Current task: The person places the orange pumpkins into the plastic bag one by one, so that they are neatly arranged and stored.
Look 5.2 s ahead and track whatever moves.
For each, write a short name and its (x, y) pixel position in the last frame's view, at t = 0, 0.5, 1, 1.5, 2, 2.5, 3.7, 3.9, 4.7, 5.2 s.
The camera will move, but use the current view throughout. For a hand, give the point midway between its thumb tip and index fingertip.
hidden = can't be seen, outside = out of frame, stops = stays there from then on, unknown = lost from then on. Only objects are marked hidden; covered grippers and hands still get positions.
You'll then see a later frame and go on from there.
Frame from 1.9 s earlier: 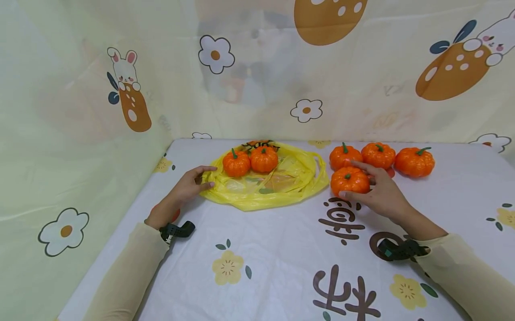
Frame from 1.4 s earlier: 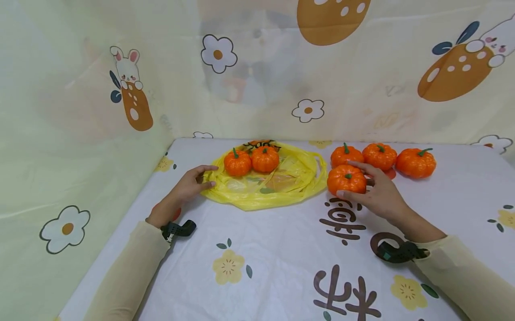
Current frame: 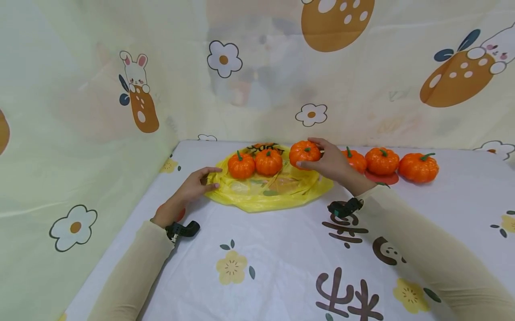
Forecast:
small orange pumpkin: (304, 155) (298, 160) (297, 161) stops
right hand: (311, 152) (306, 155) (303, 156) (302, 158) (304, 158) (316, 157) (439, 150) (434, 157) (429, 162) (428, 162)

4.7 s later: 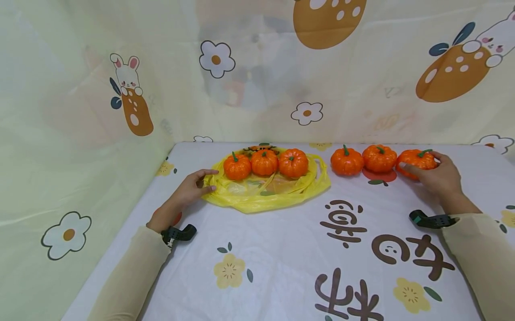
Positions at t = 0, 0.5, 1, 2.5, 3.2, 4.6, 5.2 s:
small orange pumpkin: (416, 164) (417, 164) (419, 162) (411, 148) (391, 154) (354, 173) (338, 182)
right hand: (426, 158) (426, 158) (429, 154) (420, 139) (393, 146) (353, 166) (337, 176)

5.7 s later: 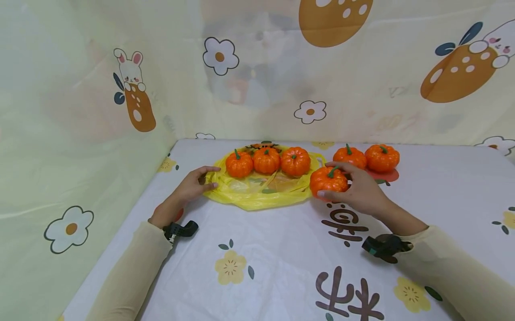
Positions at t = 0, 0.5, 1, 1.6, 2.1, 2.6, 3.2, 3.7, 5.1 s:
small orange pumpkin: (328, 184) (300, 182) (272, 182) (257, 181) (247, 182) (242, 183) (238, 186) stops
right hand: (328, 177) (302, 178) (273, 179) (259, 178) (250, 178) (245, 179) (242, 180) (243, 181) (276, 171)

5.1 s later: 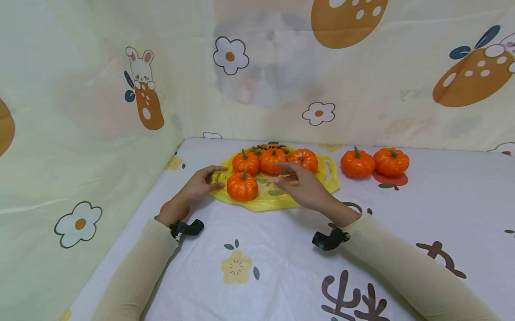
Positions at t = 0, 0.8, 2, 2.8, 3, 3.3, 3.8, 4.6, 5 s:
small orange pumpkin: (391, 162) (391, 162) (392, 161) (392, 161) (392, 161) (393, 160) (401, 154) (398, 148) (388, 147)
right hand: (283, 172) (381, 133) (397, 155) (398, 158) (398, 158) (401, 157) (408, 150) (402, 142) (393, 137)

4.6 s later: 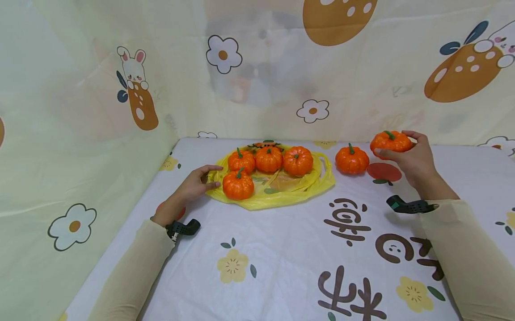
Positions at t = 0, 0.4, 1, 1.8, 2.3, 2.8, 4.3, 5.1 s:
small orange pumpkin: (391, 144) (381, 143) (363, 148) (335, 158) (327, 162) (307, 164) (270, 180) (266, 181)
right hand: (396, 138) (386, 134) (365, 143) (337, 155) (327, 160) (310, 161) (275, 177) (272, 179)

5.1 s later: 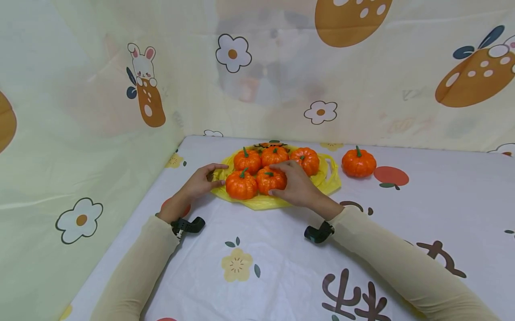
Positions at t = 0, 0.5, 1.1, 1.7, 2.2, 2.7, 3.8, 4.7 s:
right hand: (278, 180) (286, 173) (340, 156) (367, 156) (365, 160) (365, 160) (360, 157) (346, 157)

